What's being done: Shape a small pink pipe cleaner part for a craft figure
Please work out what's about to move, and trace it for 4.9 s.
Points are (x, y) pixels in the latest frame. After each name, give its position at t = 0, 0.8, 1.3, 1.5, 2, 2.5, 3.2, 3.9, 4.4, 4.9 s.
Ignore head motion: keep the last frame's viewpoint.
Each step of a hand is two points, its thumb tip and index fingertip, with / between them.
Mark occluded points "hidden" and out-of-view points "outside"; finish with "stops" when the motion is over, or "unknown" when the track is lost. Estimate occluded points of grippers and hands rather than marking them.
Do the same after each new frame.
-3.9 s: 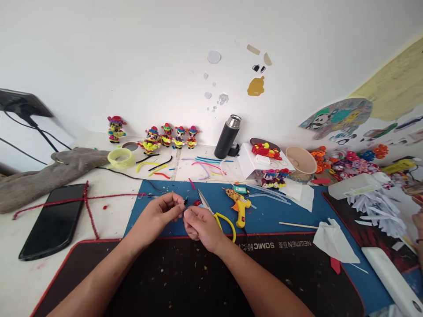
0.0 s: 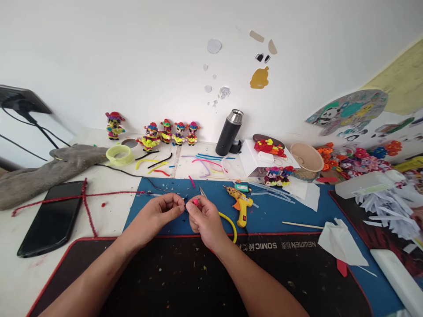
pink and red pipe cleaner piece: (195, 202) (199, 200) (197, 201) (198, 200) (197, 201) (198, 201) (196, 202) (191, 206) (187, 209) (186, 209)
left hand: (190, 207)/(183, 210) (187, 205)/(186, 204) (188, 206)/(187, 208) (186, 202)/(184, 205) (188, 203)/(184, 208) (186, 201)/(183, 206) (187, 204)/(183, 210) (183, 198)/(179, 204) stops
right hand: (188, 202)/(191, 209) (191, 200)/(196, 208) (189, 202)/(195, 210) (191, 199)/(191, 208) (189, 201)/(192, 208) (189, 202)/(194, 209) (188, 203)/(191, 209) (184, 205)/(187, 220) (180, 209)/(190, 223) (180, 211)/(190, 223)

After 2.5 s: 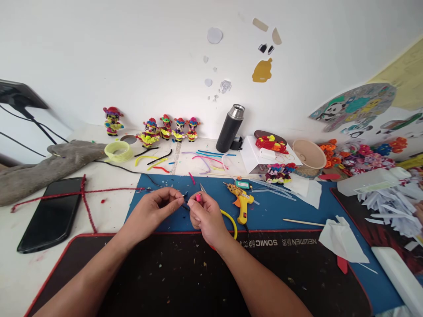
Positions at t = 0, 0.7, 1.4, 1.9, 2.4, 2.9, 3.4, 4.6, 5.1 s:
pink and red pipe cleaner piece: (198, 198) (196, 199) (191, 203) (187, 206) (186, 206) (186, 206) (187, 206) (209, 240) (207, 194)
right hand: (189, 199)/(194, 206) (188, 200)/(191, 206) (183, 202)/(187, 217) (180, 206)/(190, 220) (180, 208)/(190, 220) (180, 208)/(188, 220) (179, 207)/(190, 218) (208, 189)/(204, 201) (199, 193)/(204, 201)

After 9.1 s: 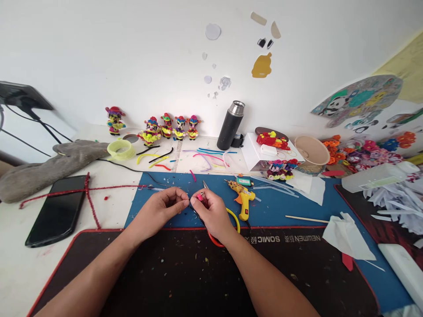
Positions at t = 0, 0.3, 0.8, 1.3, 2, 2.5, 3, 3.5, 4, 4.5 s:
left hand: (192, 199)/(188, 203) (192, 200)/(188, 203) (192, 200)/(189, 200) (190, 198)/(187, 201) (192, 199)/(188, 202) (192, 200)/(189, 202) (189, 197)/(186, 201) (188, 195)/(184, 198) (180, 197)/(176, 201) (175, 211)/(178, 215)

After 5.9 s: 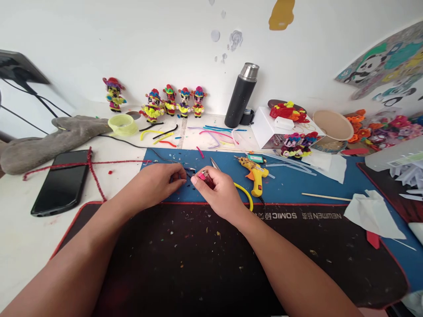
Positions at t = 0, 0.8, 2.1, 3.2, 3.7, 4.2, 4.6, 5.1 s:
left hand: (184, 179)/(184, 182) (187, 182)/(185, 186) (194, 185)/(190, 189) (193, 163)/(192, 160) (194, 163)/(189, 161) (195, 163)/(189, 165) (199, 168)/(194, 170) (203, 171)/(197, 174)
right hand: (192, 177)/(197, 183) (192, 177)/(196, 182) (194, 176)/(197, 181) (194, 177)/(199, 183) (194, 176)/(198, 183) (198, 172)/(199, 178) stops

